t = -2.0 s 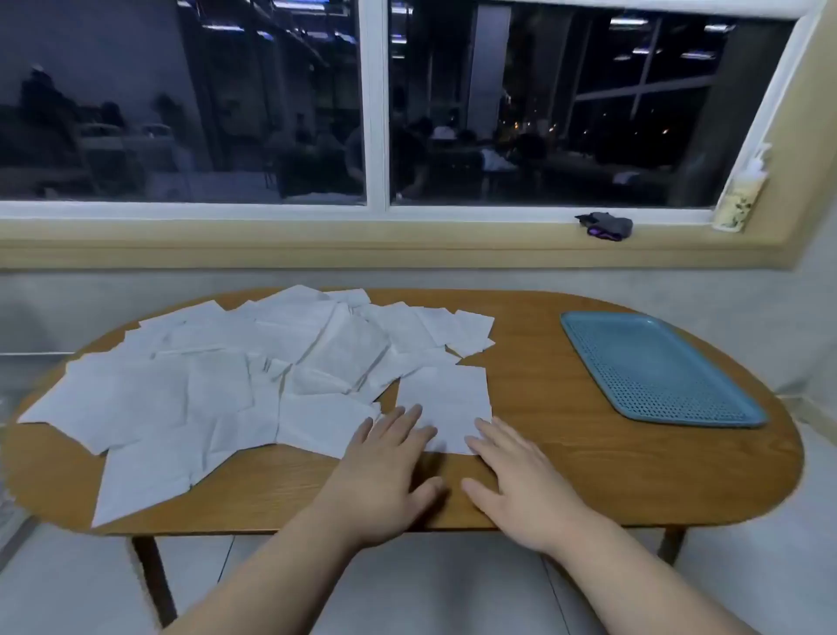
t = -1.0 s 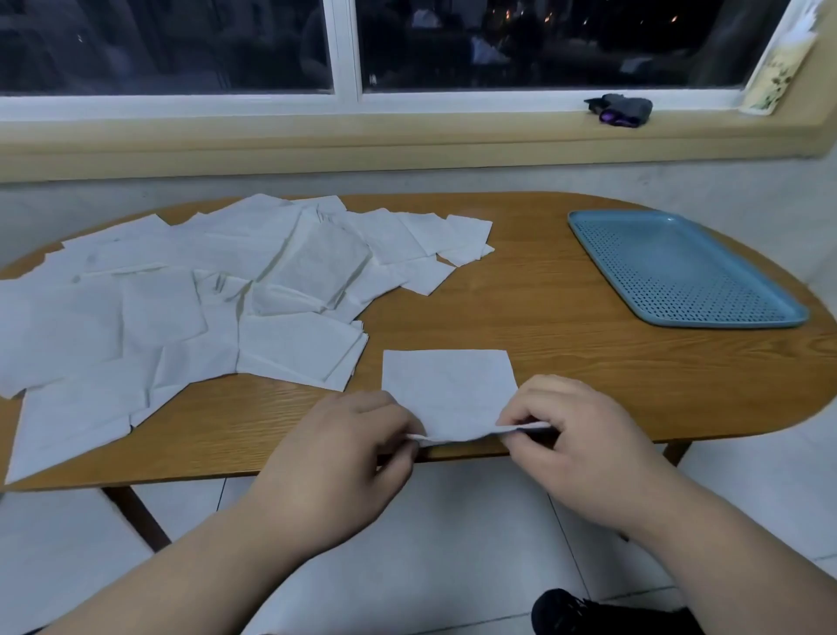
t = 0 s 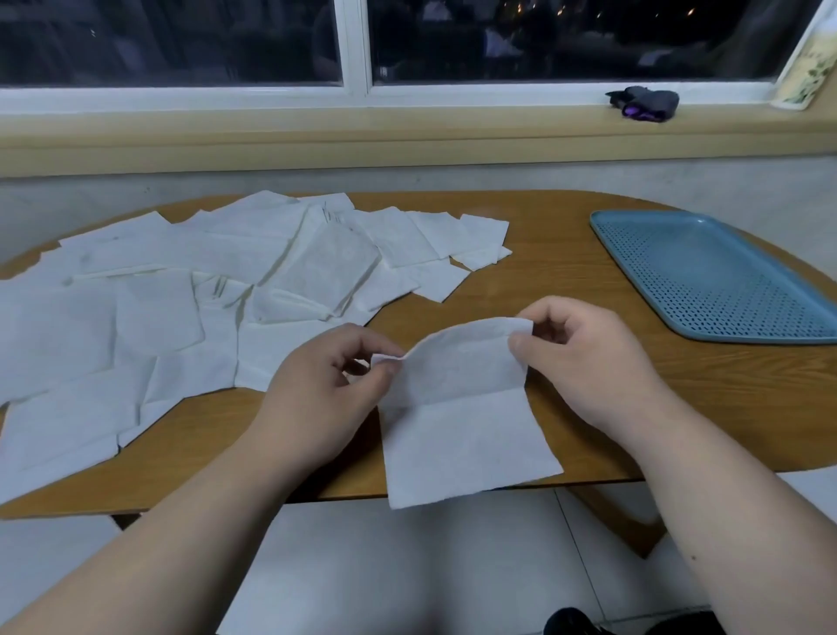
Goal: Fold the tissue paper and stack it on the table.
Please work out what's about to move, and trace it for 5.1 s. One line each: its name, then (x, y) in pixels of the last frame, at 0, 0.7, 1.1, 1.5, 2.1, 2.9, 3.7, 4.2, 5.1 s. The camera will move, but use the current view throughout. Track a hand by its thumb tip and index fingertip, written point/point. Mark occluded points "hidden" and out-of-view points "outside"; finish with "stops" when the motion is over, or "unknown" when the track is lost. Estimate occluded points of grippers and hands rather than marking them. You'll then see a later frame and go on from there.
white tissue: (460, 412) (466, 445) (473, 420) (481, 414) (455, 427) (455, 427) (455, 427) (455, 427) hidden
white tissue: (272, 347) (272, 347) (272, 347) (272, 347) (272, 347) (272, 347) (319, 357) (328, 355) (492, 404)
left hand: (394, 358)/(403, 364) (358, 461)/(407, 459) (443, 465)/(444, 448) (443, 407)/(439, 404) (311, 378)/(320, 372) (277, 361)/(288, 360) (301, 363)/(306, 351) (303, 356)/(299, 319) (433, 375)/(440, 341)
right hand: (510, 333)/(508, 339) (585, 454)/(521, 455) (511, 421)/(491, 410) (523, 377)/(510, 361) (385, 379)/(378, 365) (359, 329)/(349, 333) (376, 347)/(388, 358) (386, 319)/(382, 319) (540, 354)/(533, 343)

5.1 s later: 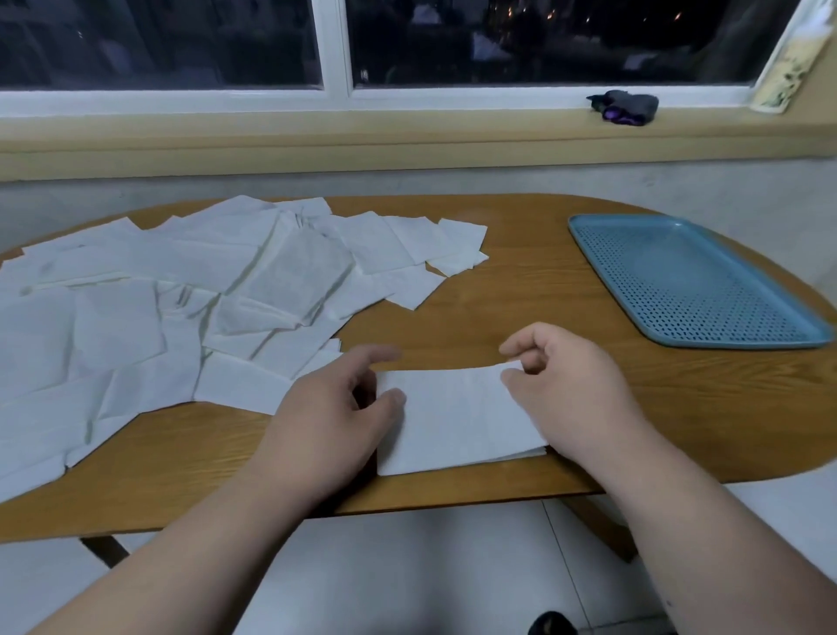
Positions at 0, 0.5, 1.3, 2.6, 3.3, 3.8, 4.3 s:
white tissue: (458, 416) (443, 420) (414, 433) hidden hidden hidden hidden
white tissue: (249, 380) (249, 380) (249, 380) (335, 429) (443, 404) (426, 425) (287, 442)
left hand: (398, 387)/(404, 352) (382, 385)/(383, 364) (230, 379)/(240, 374) (318, 382)/(305, 328) (386, 376)/(392, 333) (381, 384)/(383, 358) (277, 377)/(279, 357)
right hand: (509, 364)/(501, 353) (495, 368)/(483, 353) (343, 351)/(347, 356) (431, 375)/(420, 381) (498, 357)/(494, 330) (483, 375)/(484, 351) (347, 358)/(365, 352)

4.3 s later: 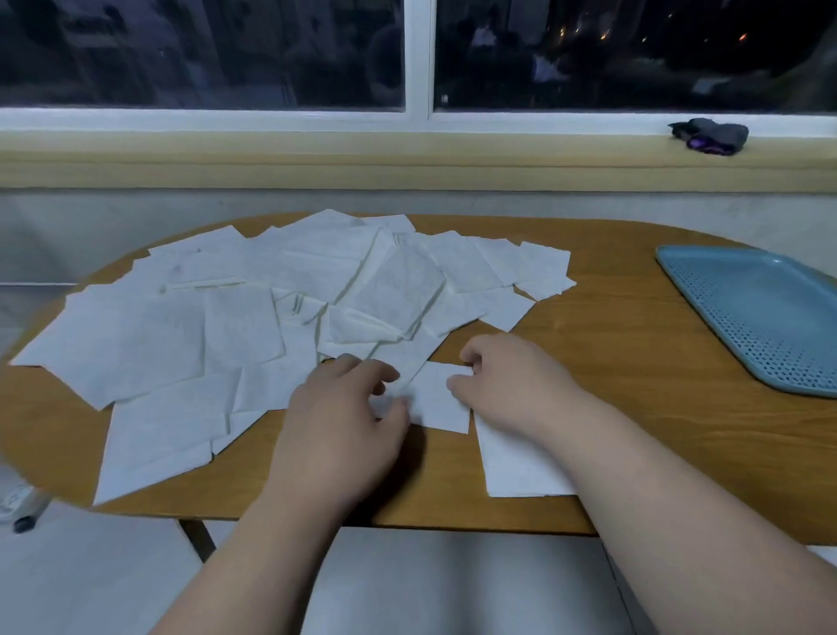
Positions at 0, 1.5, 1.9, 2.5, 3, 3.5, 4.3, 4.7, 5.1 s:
white tissue: (432, 395) (442, 491) (550, 451) (547, 464) (552, 478) (557, 462) (680, 421) (674, 400) (713, 410)
left hand: (401, 391)/(399, 371) (393, 469)/(380, 476) (492, 410)/(486, 416) (514, 438)/(501, 424) (506, 442)/(505, 440) (514, 422)/(522, 409) (618, 424)/(604, 421) (612, 419)/(597, 418) (487, 373)/(480, 378)
right hand: (456, 377)/(467, 371) (504, 466)/(503, 472) (601, 406)/(601, 406) (594, 411)/(593, 386) (607, 431)/(620, 438) (608, 423)/(620, 429) (779, 424)/(792, 434) (736, 408)/(736, 392) (533, 370)/(531, 364)

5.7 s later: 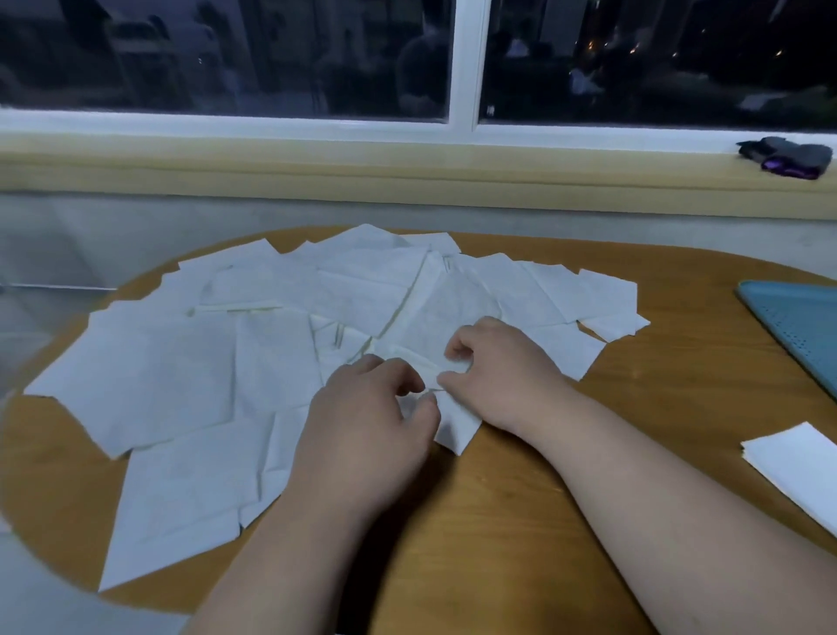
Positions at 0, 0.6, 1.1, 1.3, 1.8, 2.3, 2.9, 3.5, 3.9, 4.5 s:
white tissue: (451, 312) (463, 332) (559, 486) (593, 526) (572, 531) (557, 542) stops
white tissue: hidden hidden (445, 321) (445, 321) (445, 321) (445, 321) (445, 321) (455, 329) (476, 387) (504, 401)
left hand: (427, 388)/(427, 385) (436, 398)/(433, 378) (523, 527)/(537, 519) (592, 595)/(574, 570) (555, 554)/(544, 538) (430, 441)/(432, 444) (423, 429)/(425, 437) (433, 419)/(435, 419) (448, 433)/(437, 407) (492, 432)/(500, 414)
right hand: (439, 371)/(444, 357) (487, 367)/(488, 380) (645, 555)/(657, 575) (686, 562)/(625, 539) (618, 538)/(602, 530) (451, 383)/(454, 369) (458, 370)/(461, 371) (477, 358)/(473, 372) (521, 413)/(511, 425) (570, 425)/(565, 442)

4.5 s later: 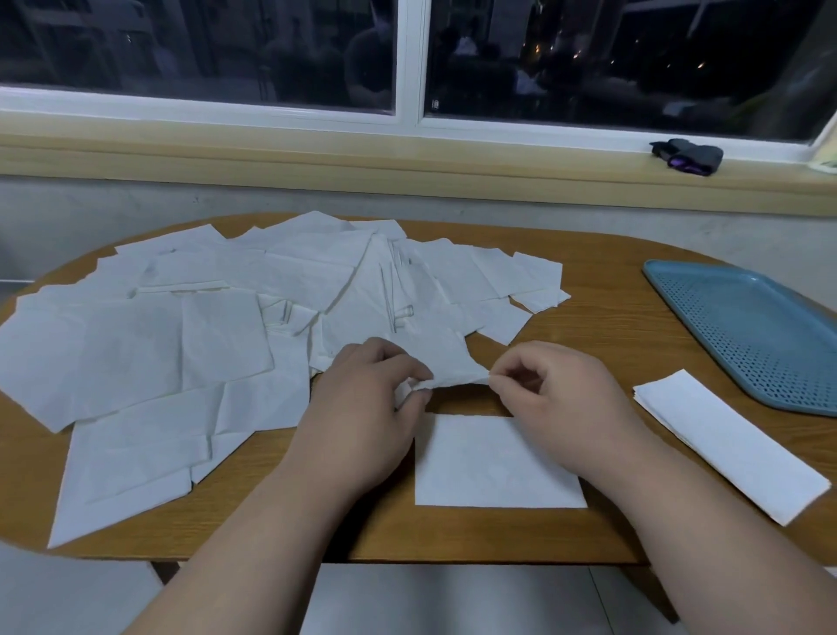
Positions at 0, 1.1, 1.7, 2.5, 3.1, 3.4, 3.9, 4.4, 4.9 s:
white tissue: (438, 360) (478, 444) (474, 462) (468, 463) (482, 455) (478, 460) (474, 460) (490, 472) (490, 472)
left hand: (427, 385)/(434, 370) (442, 393)/(455, 385) (453, 421)/(447, 408) (429, 428)/(417, 419) (418, 401)/(411, 421) (430, 409)/(421, 417) (441, 430)/(438, 420) (344, 378)/(348, 370) (302, 365)/(307, 362)
right hand: (491, 375)/(487, 388) (542, 409)/(532, 376) (533, 422)/(528, 403) (532, 416)/(536, 424) (553, 418)/(554, 422) (542, 424)/(536, 413) (528, 434)/(519, 432) (362, 352)/(367, 340) (340, 331)/(344, 347)

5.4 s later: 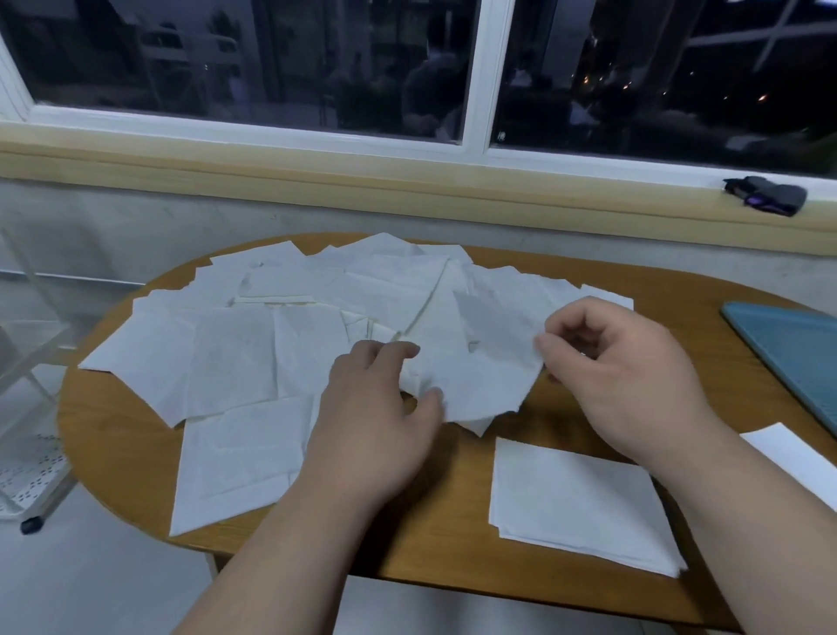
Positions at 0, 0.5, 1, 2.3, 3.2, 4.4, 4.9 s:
white tissue: (487, 360) (607, 469) (625, 466) (622, 485) (648, 449) (627, 477) (586, 501)
left hand: (433, 383)/(417, 336) (560, 445)/(549, 377) (584, 459)/(577, 399) (573, 493)/(604, 473) (605, 442)/(618, 443) (585, 432)/(605, 439) (544, 455)/(509, 480)
right hand: (537, 335)/(538, 344) (699, 395)/(691, 403) (712, 392)/(706, 375) (709, 573)/(697, 546) (716, 470)/(716, 427) (699, 453)/(702, 415) (640, 451)/(633, 418)

